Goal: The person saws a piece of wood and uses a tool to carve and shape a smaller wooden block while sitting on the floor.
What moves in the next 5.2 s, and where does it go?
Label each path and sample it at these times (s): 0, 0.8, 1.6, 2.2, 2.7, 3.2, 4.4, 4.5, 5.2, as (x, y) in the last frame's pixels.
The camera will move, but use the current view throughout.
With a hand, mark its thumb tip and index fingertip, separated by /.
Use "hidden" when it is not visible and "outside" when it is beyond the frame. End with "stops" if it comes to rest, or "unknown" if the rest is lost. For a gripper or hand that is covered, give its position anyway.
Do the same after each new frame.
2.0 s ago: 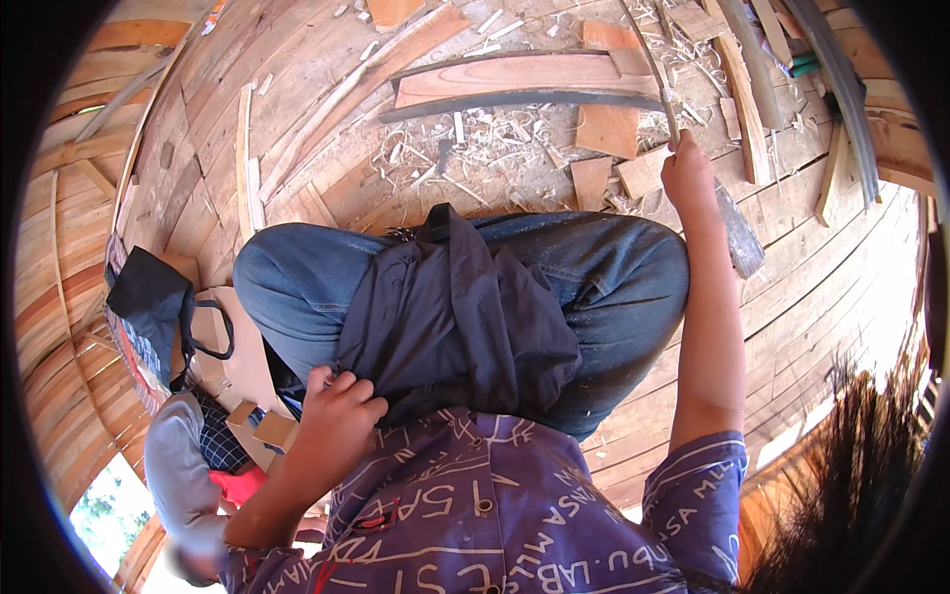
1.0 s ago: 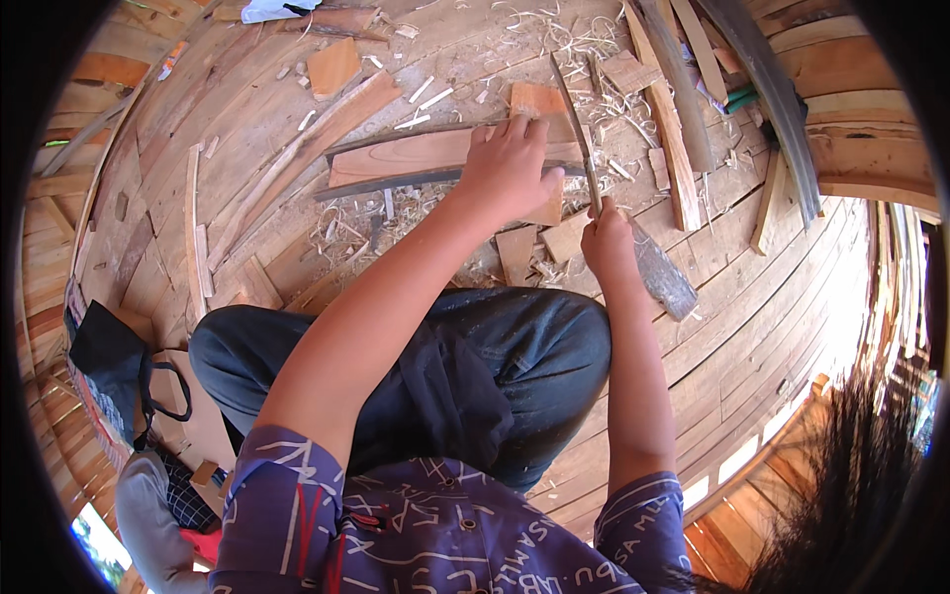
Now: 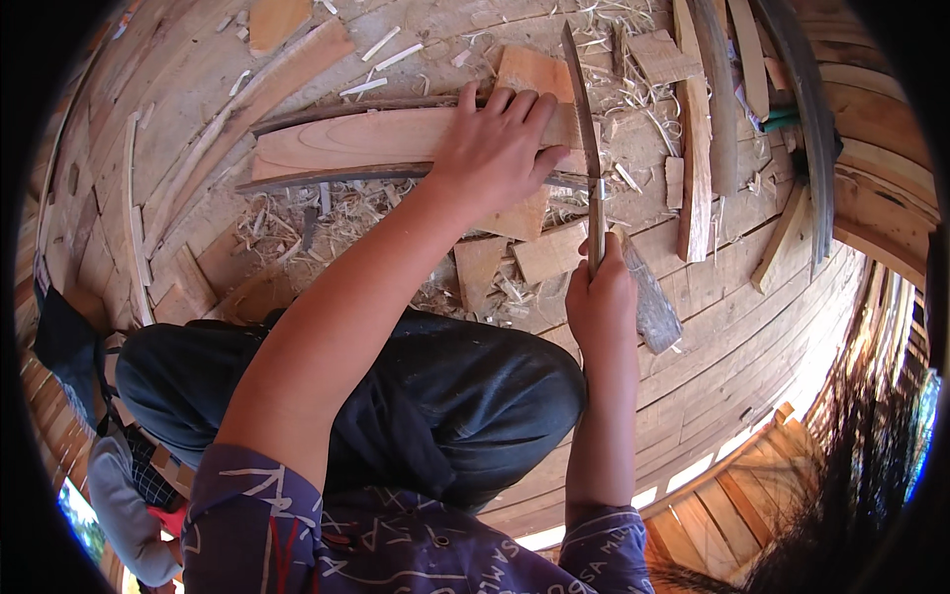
hand saw with wooden handle: (595, 186) (594, 169) (599, 168) (600, 187) (599, 236) (600, 253) (617, 255) (614, 241) (607, 191)
right hand: (586, 262)/(592, 245) (586, 251)/(587, 237) (592, 250)/(591, 241) (592, 261)/(592, 258) (590, 301)/(593, 292) (592, 314)/(591, 302) (596, 315)/(597, 309) (595, 303)/(596, 298) (591, 264)/(594, 256)

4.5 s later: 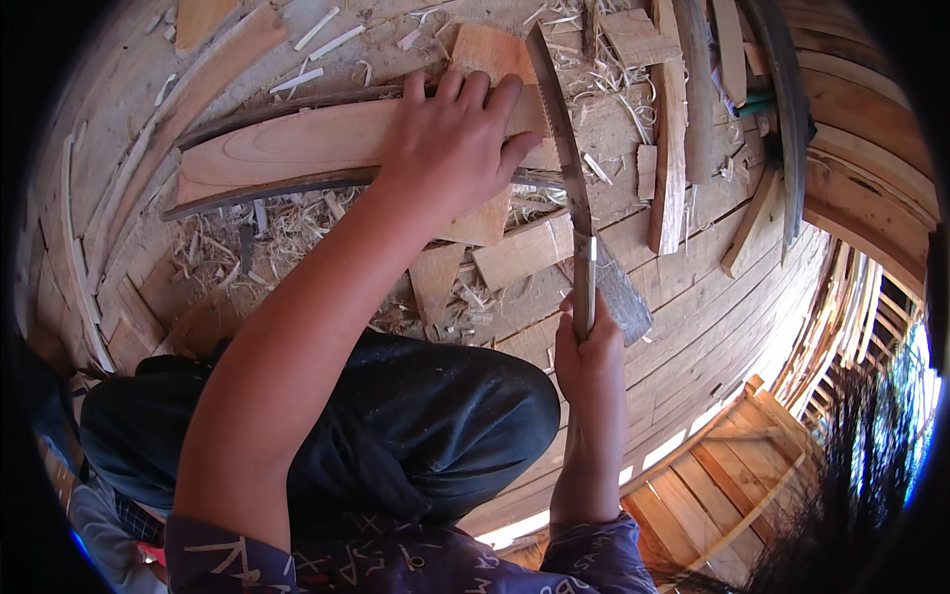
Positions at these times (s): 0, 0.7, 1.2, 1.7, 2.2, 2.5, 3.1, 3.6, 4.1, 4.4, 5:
hand saw with wooden handle: (585, 242) (576, 186) (585, 203) (597, 252) (607, 280) (604, 237) (587, 211) (611, 292) (527, 390) (539, 359) (547, 346)
small wooden block: (525, 113) (528, 107) (534, 118) (531, 112) (530, 109) (534, 110) (531, 115) (539, 164) (235, 426) (142, 484) (109, 514)
left hand: (529, 133)/(505, 87) (532, 134)/(509, 87) (533, 137)/(514, 89) (533, 130)/(511, 84) (528, 129)/(507, 88) (533, 127)/(511, 87) (530, 136)/(509, 89) (542, 208)/(520, 119) (282, 458)/(154, 362) (202, 545)/(113, 428) (172, 588)/(100, 477)
right hand: (567, 311)/(567, 305) (560, 267)/(562, 259) (573, 282)/(574, 277) (572, 315)/(573, 316) (579, 336)/(578, 334) (580, 302)/(582, 300) (569, 282)/(566, 273) (575, 378)/(580, 370) (494, 455)/(499, 449) (500, 434)/(506, 438) (505, 423)/(510, 425)

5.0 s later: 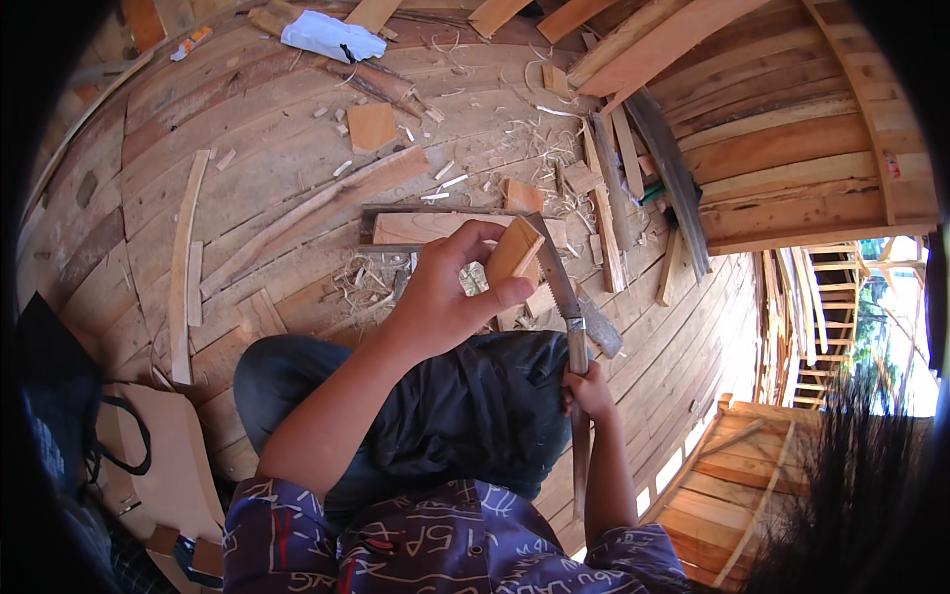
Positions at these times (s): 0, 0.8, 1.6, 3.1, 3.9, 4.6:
hand saw with wooden handle: (574, 322) (573, 325) (573, 325) (573, 292) (572, 293) (567, 275)
small wooden block: (514, 252) (504, 266) (518, 288) (549, 236) stops
left hand: (531, 288)/(511, 243) (506, 296)/(498, 241) (505, 295)/(513, 277) (552, 250)/(548, 221) stops
right hand: (563, 379)/(565, 380) (560, 382)/(562, 381) (560, 380)/(563, 378) (573, 314)/(570, 320) (572, 316)/(572, 325) (564, 302)/(564, 310)

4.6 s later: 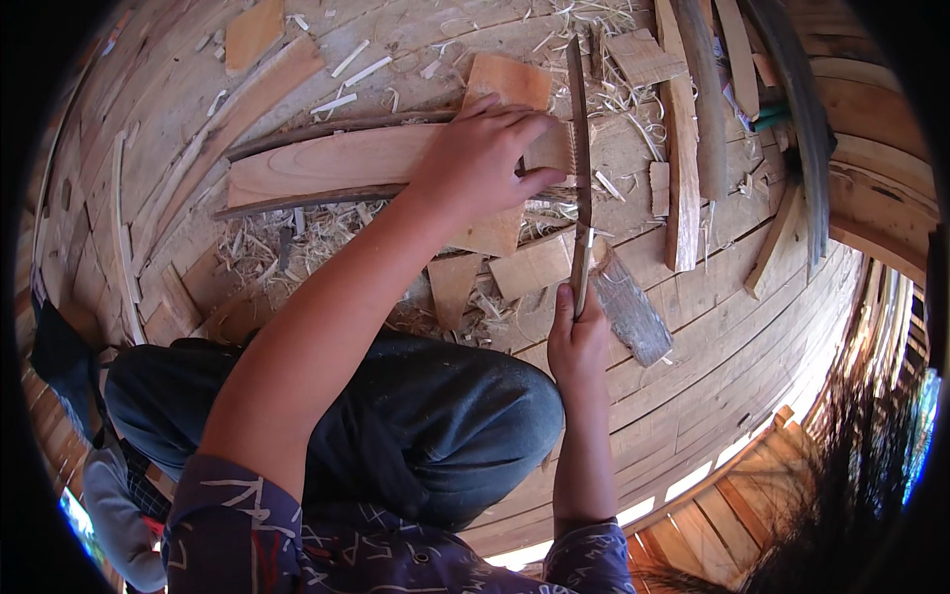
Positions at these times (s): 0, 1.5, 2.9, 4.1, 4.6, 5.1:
hand saw with wooden handle: (583, 233) (595, 289) (588, 228) (588, 227) (588, 228) (592, 217)
small wooden block: (548, 148) (544, 141) (549, 148) (546, 122) (544, 120) (550, 126)
left hand: (557, 175)/(551, 123) (547, 165)/(543, 113) (557, 175)/(544, 117) (555, 142)/(526, 101) (557, 141)/(525, 98) (565, 144)/(536, 99)
right hand: (563, 286)/(566, 294) (572, 333)/(572, 348) (559, 284)/(559, 296) (564, 293)/(567, 313) (564, 294)/(568, 317) (566, 282)/(565, 307)

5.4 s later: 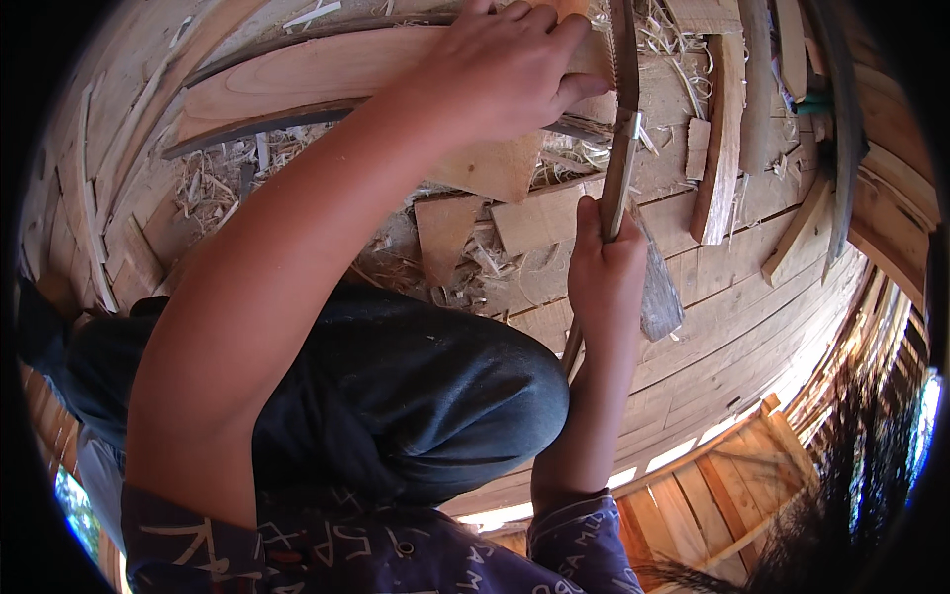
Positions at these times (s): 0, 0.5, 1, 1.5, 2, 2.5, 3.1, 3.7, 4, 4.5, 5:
hand saw with wooden handle: (626, 126) (636, 142) (634, 153) (633, 143) (635, 145) (621, 152) (630, 210) (630, 168) (634, 228) (638, 216) (655, 191)
left hand: (602, 79)/(571, 23) (609, 83)/(573, 26) (611, 90)/(576, 30) (602, 80)/(568, 27) (601, 102)/(580, 31) (590, 89)/(555, 34) (584, 83)/(552, 39) (594, 88)/(562, 34) (594, 93)/(566, 35) (590, 92)/(561, 42) (588, 83)/(552, 33)
right hand: (585, 204)/(585, 242) (595, 217)/(593, 248) (590, 224)/(589, 260) (590, 214)/(590, 251) (588, 218)/(589, 259) (581, 224)/(580, 260) (587, 275)/(585, 303) (587, 239)/(584, 270) (582, 281)/(579, 313) (582, 271)/(581, 300) (598, 256)/(591, 285)

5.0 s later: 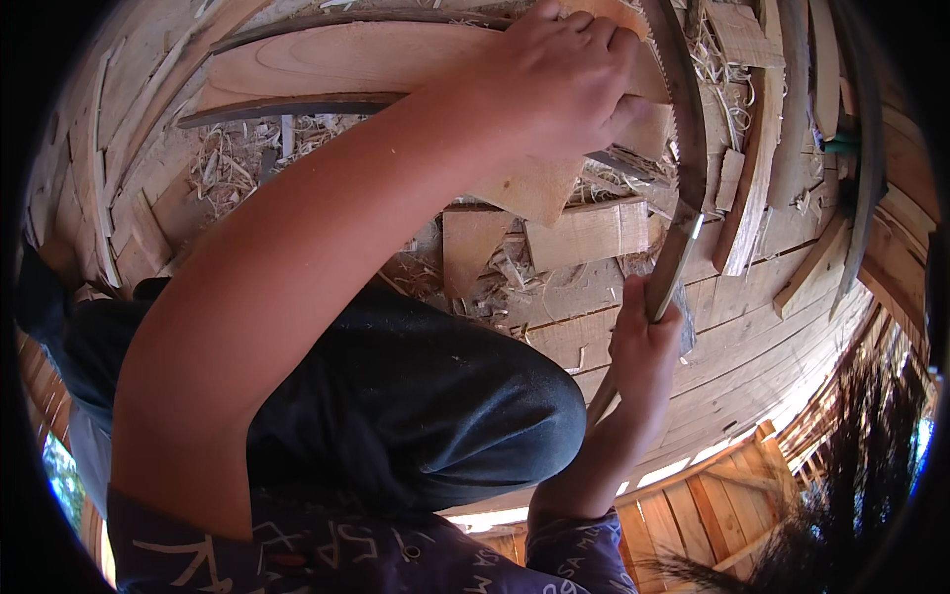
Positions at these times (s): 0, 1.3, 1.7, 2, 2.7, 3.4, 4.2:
hand saw with wooden handle: (689, 220) (481, 473) (633, 454) (614, 355) (615, 353) (618, 354) (448, 478)
small wooden block: (644, 77) (312, 362) (247, 224) (156, 421) (140, 473) (215, 518) (231, 484)
left hand: (639, 104)/(607, 47) (284, 407)/(306, 358) (244, 300)/(237, 176) (152, 485)/(206, 384) (194, 463)/(70, 459) (249, 494)/(163, 539) (257, 510)/(190, 429)
right hand: (626, 279)/(614, 306) (448, 518)/(463, 518) (538, 455)/(518, 473) (539, 397)/(526, 428) (539, 394)/(523, 426) (554, 398)/(525, 419) (418, 529)/(461, 525)

